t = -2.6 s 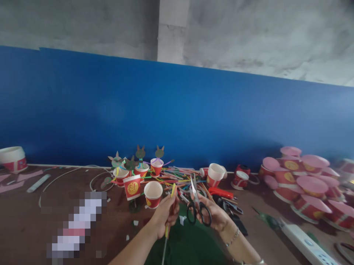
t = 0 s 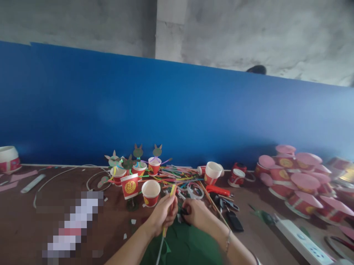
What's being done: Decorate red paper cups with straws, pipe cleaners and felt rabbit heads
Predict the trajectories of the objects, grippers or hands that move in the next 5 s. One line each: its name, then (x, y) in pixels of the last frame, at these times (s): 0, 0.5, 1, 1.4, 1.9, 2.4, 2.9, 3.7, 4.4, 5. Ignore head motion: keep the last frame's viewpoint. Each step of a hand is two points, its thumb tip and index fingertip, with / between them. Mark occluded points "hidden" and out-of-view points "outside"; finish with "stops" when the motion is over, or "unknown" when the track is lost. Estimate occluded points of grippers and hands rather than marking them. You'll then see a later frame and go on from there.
black-handled scissors: (182, 211) (182, 221) stops
bunch of yellow and orange straws: (168, 216) (171, 217) (174, 218) (176, 219) (172, 220) (166, 218) stops
left hand: (176, 194)/(176, 204) (178, 195)/(180, 203) (181, 197)/(185, 202) (183, 198)/(186, 201) (181, 198)/(179, 203) (173, 194)/(171, 199) (172, 193)/(171, 198) (171, 191)/(170, 196) (175, 192)/(172, 194) (175, 193)/(171, 196)
right hand: (186, 217)/(184, 211) (174, 188)/(172, 186) (176, 187)/(174, 188) (177, 188)/(176, 188) (179, 185)/(177, 185) (185, 192)/(181, 195) (188, 190)/(183, 190) (181, 187)/(177, 191) (181, 187)/(178, 191) (178, 193)/(176, 198)

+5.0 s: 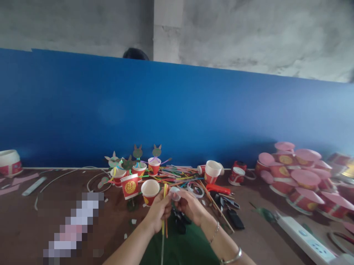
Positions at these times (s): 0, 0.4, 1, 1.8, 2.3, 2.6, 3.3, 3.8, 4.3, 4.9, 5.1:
left hand: (174, 191)/(171, 195) (175, 193)/(172, 195) (177, 195)/(174, 196) (177, 195)/(174, 195) (179, 198)/(176, 196) (179, 198)/(177, 198) (178, 197)/(175, 198) (179, 197)/(176, 197) (176, 192)/(172, 192) stops
right hand: (177, 192)/(176, 196) (177, 193)/(178, 202) (179, 197)/(179, 205) (179, 196)/(180, 207) (181, 199)/(181, 205) (182, 201)/(181, 205) (181, 199)/(181, 208) (181, 203)/(181, 207) (179, 196)/(180, 201) (181, 197)/(183, 202) (181, 198)/(182, 200)

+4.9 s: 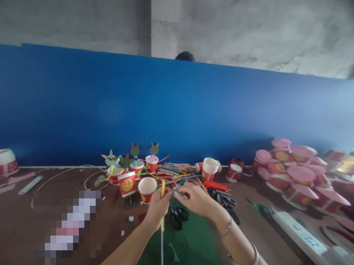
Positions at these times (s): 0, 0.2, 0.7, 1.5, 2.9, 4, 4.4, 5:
bunch of yellow and orange straws: (163, 211) (162, 210) (163, 210) (163, 211) (167, 214) (169, 216) (169, 216) (167, 213)
small clear tape roll: (177, 191) (177, 190) (179, 190) (180, 192) (188, 187) (183, 189) hidden hidden
left hand: (175, 190)/(170, 195) (174, 190)/(169, 197) (174, 189)/(170, 192) (174, 188)/(171, 194) (175, 191)/(179, 197) (181, 195)/(182, 203) (180, 195)/(184, 203) (177, 188)/(175, 199)
right hand: (178, 194)/(180, 199) (178, 195)/(179, 197) (181, 192)/(181, 195) (180, 195)/(180, 196) (184, 182)/(183, 185) (176, 184)/(177, 183) (176, 185)/(177, 183) (177, 187)/(179, 194)

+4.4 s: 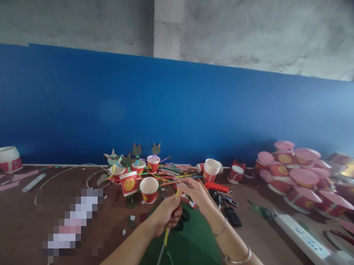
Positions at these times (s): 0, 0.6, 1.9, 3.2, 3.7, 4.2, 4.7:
bunch of yellow and orange straws: (171, 216) (168, 213) (173, 212) (172, 211) (173, 211) (171, 209) (171, 208)
left hand: (181, 195)/(185, 204) (178, 189)/(177, 199) (184, 191)/(183, 202) (184, 189)/(182, 201) (183, 189)/(182, 200) (180, 184)/(181, 200) (179, 183)/(181, 194)
right hand: (177, 185)/(178, 183) (179, 188)/(180, 194) (183, 189)/(186, 198) (185, 189)/(183, 195) (184, 188)/(181, 184) (184, 190)/(179, 185) (184, 191)/(179, 187)

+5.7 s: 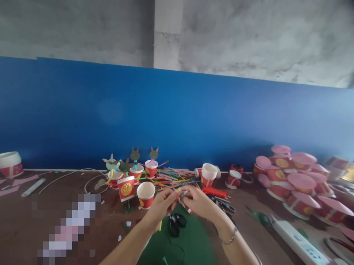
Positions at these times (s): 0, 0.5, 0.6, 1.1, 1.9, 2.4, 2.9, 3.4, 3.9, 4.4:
bunch of yellow and orange straws: (166, 211) (170, 209) (171, 210) (170, 207) (169, 206) (171, 211) (171, 210) (165, 206) (161, 204) (161, 204)
small clear tape roll: (183, 194) (180, 195) (179, 196) (181, 194) (181, 193) (180, 194) (179, 192) (174, 192) (176, 192) (178, 193)
left hand: (179, 191)/(175, 200) (186, 203)/(180, 213) (187, 205)/(180, 214) (185, 201)/(180, 211) (183, 197)/(179, 205) (187, 208)/(180, 215) (186, 206)/(178, 214) (179, 196)/(174, 203) (176, 191)/(172, 201) (173, 187)/(171, 194)
right hand: (184, 198)/(177, 194) (182, 195)/(176, 190) (179, 194)/(175, 190) (179, 190)/(181, 198) (181, 192)/(180, 195) (179, 191)/(177, 187) (177, 192)/(176, 184) (176, 193)/(174, 185) (176, 194)/(176, 192) (178, 195)/(181, 197)

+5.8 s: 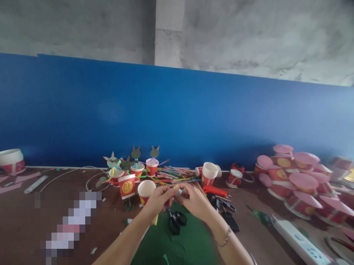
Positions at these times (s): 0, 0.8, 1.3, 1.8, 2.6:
left hand: (177, 187)/(173, 197) (184, 204)/(175, 212) (186, 207)/(175, 216) (183, 204)/(175, 211) (171, 192)/(169, 200)
right hand: (179, 197)/(175, 189) (182, 191)/(175, 189) (178, 191)/(176, 183) stops

